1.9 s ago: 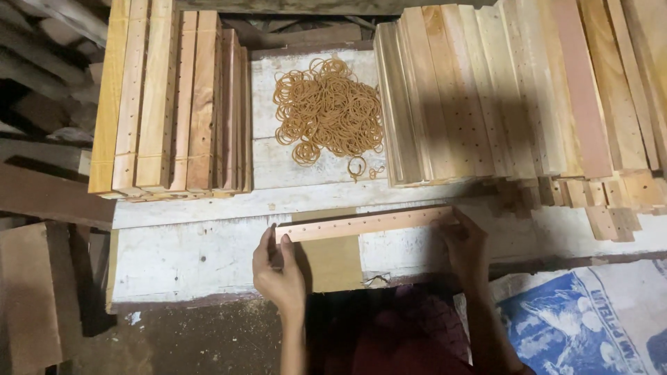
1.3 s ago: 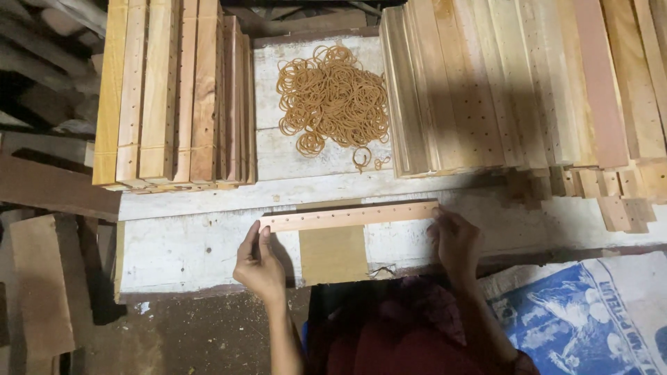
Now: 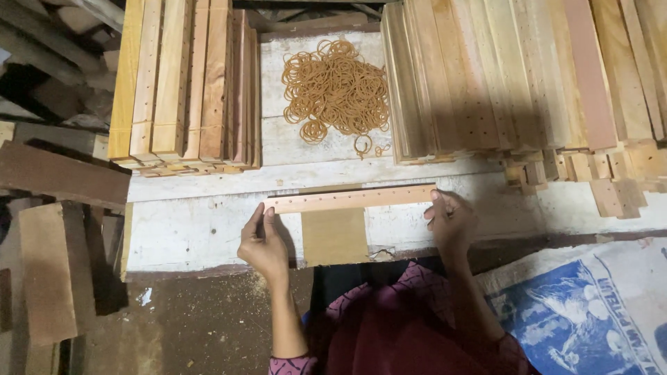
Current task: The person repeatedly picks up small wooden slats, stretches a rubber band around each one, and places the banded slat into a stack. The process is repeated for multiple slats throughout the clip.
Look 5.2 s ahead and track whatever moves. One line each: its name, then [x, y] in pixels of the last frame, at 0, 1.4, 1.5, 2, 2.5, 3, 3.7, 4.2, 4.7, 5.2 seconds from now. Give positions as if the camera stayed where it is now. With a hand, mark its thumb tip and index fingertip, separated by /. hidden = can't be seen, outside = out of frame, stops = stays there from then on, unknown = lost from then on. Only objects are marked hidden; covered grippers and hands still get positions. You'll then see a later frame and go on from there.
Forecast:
pinkish wooden slats with holes: [350, 199] [349, 201] [349, 201] [349, 201] [350, 202] [355, 200] [353, 204] [357, 211] [351, 214] [353, 216]
tan rubber band: [363, 144] [345, 155] [351, 196] [416, 208] [452, 203] [408, 197] [414, 201] [427, 214] [417, 219] hidden
left hand: [270, 211]/[263, 207] [300, 210]/[289, 195] [342, 204]/[329, 182] [415, 214]/[415, 196] [404, 210]/[398, 185] [406, 208]/[397, 186] [407, 215]/[399, 193] [410, 225]/[406, 203] [405, 230]/[405, 203] [357, 237]/[325, 221]
right hand: [435, 193]/[432, 195] [351, 163]/[347, 160] [363, 190]/[359, 183] [425, 203]/[423, 211] [445, 211]/[452, 192] [397, 217]/[403, 193] [445, 195]/[435, 181] [429, 228]/[429, 202] [412, 237]/[404, 209] [347, 209]/[344, 204]

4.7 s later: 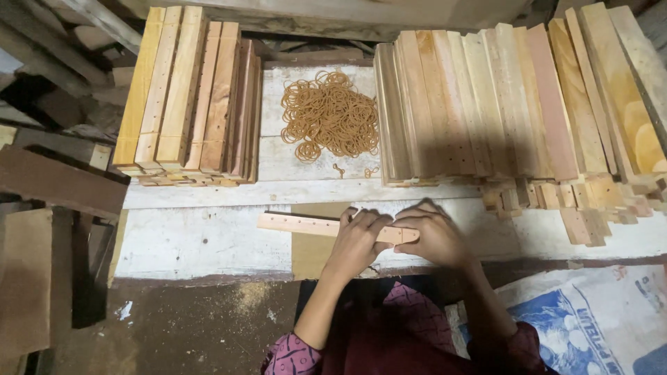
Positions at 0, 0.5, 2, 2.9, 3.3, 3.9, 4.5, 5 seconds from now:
pinkish wooden slats with holes: [339, 228] [341, 230] [327, 222] [328, 224] [330, 226] [327, 221] [330, 227] [330, 233]
tan rubber band: [401, 235] hidden [269, 227] [267, 229] [269, 232] [261, 231] [265, 230] [267, 232]
tan rubber band: [339, 170] [339, 170] [337, 169] [395, 213] [431, 226] [375, 230] [387, 225] [393, 234]
left hand: [389, 247]/[390, 220] [343, 250]/[314, 235] [352, 233]/[354, 213] [387, 224]/[384, 216] [381, 234]/[377, 213] [383, 227]/[383, 195] [390, 239]/[386, 216] [385, 251]/[381, 224]
right hand: [396, 252]/[389, 226] [336, 223]/[333, 219] [346, 179]/[342, 172] [418, 208]/[414, 215] [417, 233]/[427, 206] [368, 245]/[368, 240] [415, 218]/[408, 210] [392, 249]/[389, 224]

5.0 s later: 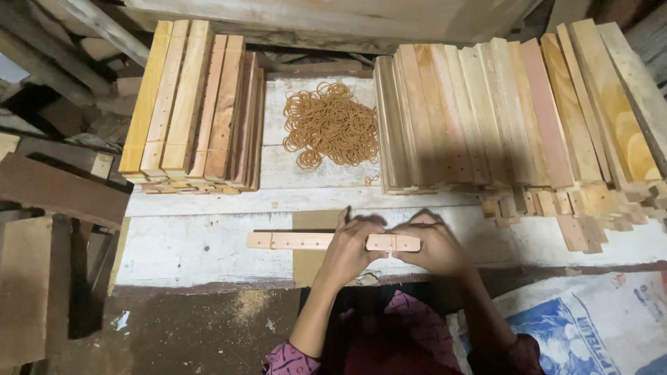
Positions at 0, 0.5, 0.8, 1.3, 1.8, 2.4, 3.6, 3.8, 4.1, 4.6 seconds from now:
pinkish wooden slats with holes: [333, 242] [334, 247] [340, 229] [222, 99] [199, 84] [208, 97] stops
tan rubber band: [271, 241] [273, 231] [282, 179] hidden hidden hidden hidden hidden hidden hidden
tan rubber band: [395, 243] [395, 261] [382, 265] hidden hidden hidden hidden hidden hidden hidden
left hand: [387, 260]/[384, 233] [386, 279]/[386, 257] [370, 272]/[384, 252] [222, 148]/[235, 136] [190, 129]/[203, 120] [230, 150]/[241, 128] [509, 189]/[493, 167] [516, 187]/[503, 170] [527, 176]/[502, 159] [519, 163]/[494, 155]
right hand: [395, 258]/[391, 233] [395, 271]/[399, 269] [388, 264]/[371, 244] [235, 154]/[248, 125] [199, 135]/[219, 111] [249, 151]/[250, 127] [516, 186]/[533, 184] [520, 182]/[533, 184] [542, 173]/[540, 175] [549, 184]/[549, 182]

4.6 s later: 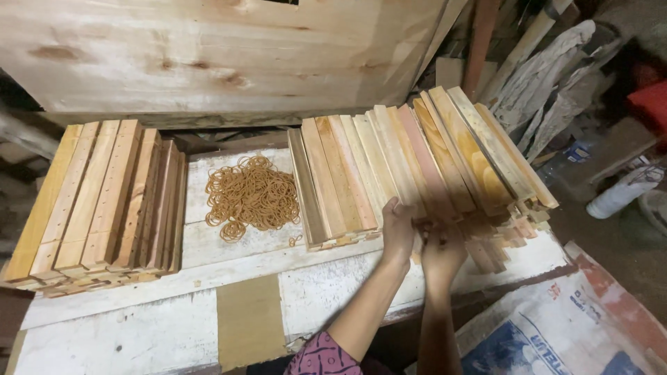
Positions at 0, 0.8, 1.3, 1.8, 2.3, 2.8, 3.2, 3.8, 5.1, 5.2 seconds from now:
pale wooden slats: [396, 162] [394, 167] [341, 252] [279, 304] [277, 294] [275, 297] [250, 305] [237, 310] [232, 307] [232, 307]
tan rubber band: [295, 241] [295, 241] [295, 241] [295, 241] [295, 241] [295, 241] [295, 241] [295, 241] [285, 264] [288, 271]
left hand: [412, 207]/[396, 201] [413, 210]/[392, 200] [291, 301]/[291, 275] [197, 323]/[186, 314] [202, 320]/[182, 304] [195, 333]/[192, 309] [166, 342]/[166, 315] [286, 312]/[278, 279] [277, 270]/[277, 263] [278, 276]/[278, 270]
right hand: [436, 221]/[438, 219] [424, 220]/[422, 227] [367, 246]/[397, 221] [346, 296]/[356, 277] [340, 286]/[353, 258] [344, 291]/[345, 269] [321, 298]/[321, 276] [320, 300]/[317, 274] [282, 266]/[287, 252] [294, 266]/[295, 259]

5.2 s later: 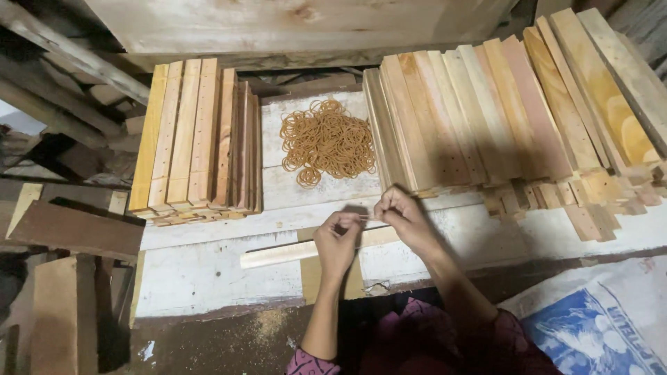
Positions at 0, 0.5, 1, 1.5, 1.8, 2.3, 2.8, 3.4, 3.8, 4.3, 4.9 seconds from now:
pale wooden slats: [318, 248] [320, 248] [322, 247] [315, 239] [316, 241] [317, 245] [323, 261] [325, 265] [324, 263] [331, 272] [355, 192]
tan rubber band: [369, 218] [387, 216] [389, 233] [372, 224] [368, 249] [376, 226] [389, 254] [383, 263] [382, 261] [388, 280] hidden
left hand: [360, 222]/[361, 217] [388, 246]/[375, 213] [377, 251]/[369, 231] [372, 234]/[366, 209] [370, 233]/[367, 208] [374, 240]/[369, 219] [383, 266]/[381, 245] [381, 279]/[366, 253] [384, 281]/[366, 252] [386, 298]/[383, 270] [364, 244]/[355, 226]
right hand: [379, 213]/[382, 207] [409, 218]/[407, 215] [379, 247]/[379, 220] [401, 267]/[374, 307] [359, 279]/[345, 299] [414, 234]/[398, 227] [382, 239]/[382, 241] [392, 279]/[375, 254] [383, 277]/[375, 255] [393, 278]/[379, 267] [367, 243]/[366, 228]

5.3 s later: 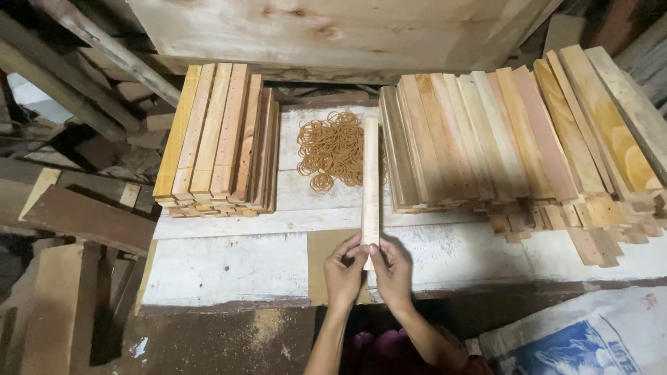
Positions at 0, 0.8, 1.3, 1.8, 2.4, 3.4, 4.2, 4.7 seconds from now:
pale wooden slats: [371, 192] [348, 241] [354, 241] [346, 247] [335, 252] [340, 246] [343, 244] [346, 238]
tan rubber band: hidden [286, 246] [300, 246] [288, 251] [284, 255] stops
tan rubber band: hidden hidden hidden hidden hidden [391, 222] [398, 239] [399, 226]
left hand: [367, 248]/[361, 231] [281, 238]/[267, 235] [296, 240]/[277, 234] [380, 256]/[378, 236] [373, 258]/[373, 238] [382, 257]/[379, 237] [386, 251]/[379, 230] [389, 240]/[379, 221]
right hand: [370, 246]/[367, 236] [411, 243]/[422, 220] [412, 253]/[416, 221] [412, 252]/[409, 231] [349, 172]/[357, 180] [399, 216]/[404, 214] [383, 259]/[395, 234] [447, 247]/[425, 233]

